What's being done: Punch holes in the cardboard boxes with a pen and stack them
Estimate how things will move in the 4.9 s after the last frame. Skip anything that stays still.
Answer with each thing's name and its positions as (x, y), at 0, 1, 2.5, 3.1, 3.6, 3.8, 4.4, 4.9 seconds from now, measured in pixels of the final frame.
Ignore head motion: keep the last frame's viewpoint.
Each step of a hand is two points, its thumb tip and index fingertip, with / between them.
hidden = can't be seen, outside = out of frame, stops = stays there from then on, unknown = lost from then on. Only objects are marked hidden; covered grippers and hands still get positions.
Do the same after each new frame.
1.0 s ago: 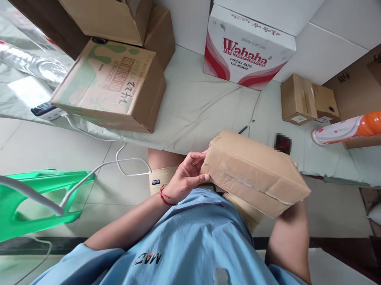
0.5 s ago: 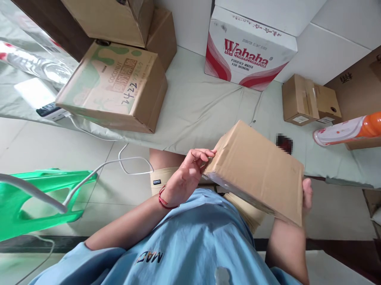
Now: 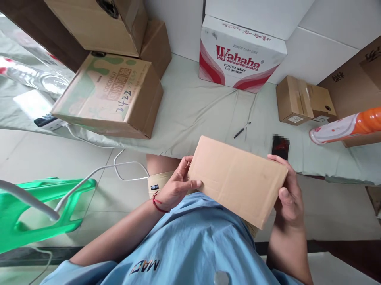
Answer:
flat brown cardboard box with small corner hole: (237, 180) (237, 175) (202, 139) stops
black and clear pen: (241, 131) (241, 131) (267, 135) (264, 151) (258, 147) (260, 146) (258, 145) (263, 145)
right hand: (281, 187)/(276, 160) (275, 183)/(270, 167) (257, 130)/(265, 137) (248, 150)/(245, 154) (240, 147)/(239, 151) (244, 145)/(244, 150) (242, 145)/(242, 149) (247, 144)/(246, 148)

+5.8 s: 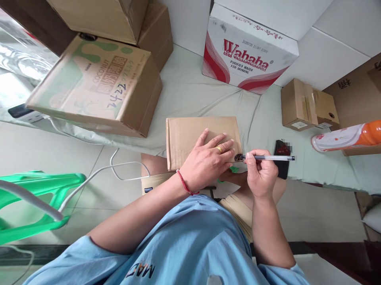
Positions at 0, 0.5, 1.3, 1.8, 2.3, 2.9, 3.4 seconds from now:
flat brown cardboard box with small corner hole: (203, 143) (204, 143) (204, 143) (208, 144) (201, 140) (299, 116) hidden
black and clear pen: (267, 158) (267, 161) (286, 162) (250, 152) stops
left hand: (231, 161)/(234, 155) (231, 162)/(235, 155) (231, 162)/(234, 154) (195, 160)/(198, 147) (180, 149)/(175, 133) (198, 152)/(200, 142) (155, 139)/(140, 130)
right hand: (248, 154)/(247, 157) (247, 155)/(245, 160) (268, 154)/(265, 159) (252, 146)/(256, 146) (236, 146)/(227, 138) (318, 140)/(304, 139) unknown

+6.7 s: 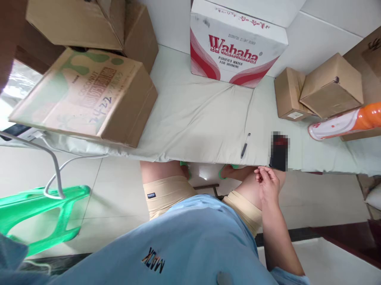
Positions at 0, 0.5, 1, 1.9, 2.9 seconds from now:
taped brown cardboard box with torn corner: hidden hidden (142, 26) (209, 82) (239, 174)
right hand: (260, 167)/(259, 168) (261, 168)/(261, 169) (264, 168)/(264, 168) (265, 169)/(265, 169) (270, 175)/(263, 161)

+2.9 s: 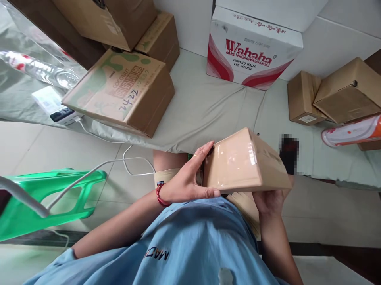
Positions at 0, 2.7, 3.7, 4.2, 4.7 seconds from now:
black and clear pen: (255, 140) (255, 140) hidden hidden (283, 148)
taped brown cardboard box with torn corner: (245, 163) (243, 167) (240, 166) (234, 141) (235, 134)
left hand: (220, 198)/(216, 142) (200, 162)/(203, 155) (209, 190)/(223, 181) (238, 185)/(227, 166) (236, 172)/(231, 158)
right hand: (276, 174)/(270, 160) (282, 178)/(268, 168) (267, 175)/(260, 167) unknown

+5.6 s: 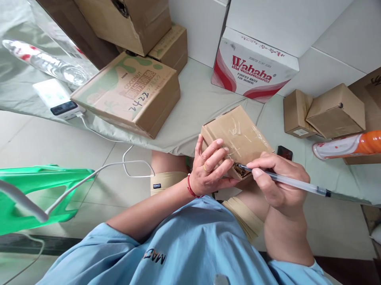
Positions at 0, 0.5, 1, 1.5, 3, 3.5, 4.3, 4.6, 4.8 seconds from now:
black and clear pen: (284, 180) (297, 178) (329, 170) (265, 160) (272, 147) stops
taped brown cardboard box with torn corner: (237, 143) (237, 143) (237, 143) (239, 140) (261, 101) (265, 97) (274, 91) (276, 87) (276, 86)
black smartphone: (284, 155) (284, 155) (284, 155) (284, 155) (293, 161) (289, 158) (302, 136) (312, 123) (303, 121)
left hand: (240, 181)/(233, 165) (241, 181)/(234, 165) (242, 180)/(234, 165) (217, 167)/(237, 157) (252, 134)/(252, 81) (244, 127)/(265, 87) (251, 124)/(269, 91) (255, 115)/(266, 95) (257, 115)/(265, 98)
right hand: (251, 169)/(246, 171) (260, 169)/(258, 174) (300, 159)/(300, 154) (255, 155)/(258, 161) (268, 170)/(282, 173) (268, 169)/(282, 163) (254, 157)/(285, 142) (250, 147)/(289, 131) (249, 145)/(288, 129)

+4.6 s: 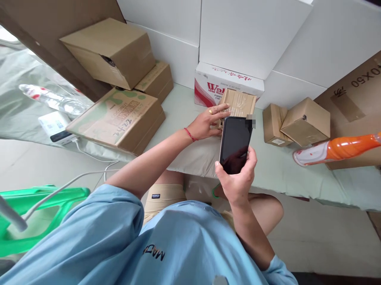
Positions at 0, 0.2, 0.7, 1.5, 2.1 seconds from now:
taped brown cardboard box with torn corner: (238, 108) (238, 107) (238, 109) (230, 135) (232, 144)
black smartphone: (235, 146) (233, 143) (230, 144) (269, 166) (260, 159)
left hand: (224, 132)/(232, 114) (226, 132)/(233, 116) (226, 128)/(234, 118) (206, 154)/(218, 148) (215, 171)/(227, 152)
right hand: (217, 162)/(247, 146) (215, 160)/(245, 144) (213, 160)/(241, 144) (259, 171)/(274, 168) (262, 154)/(260, 148)

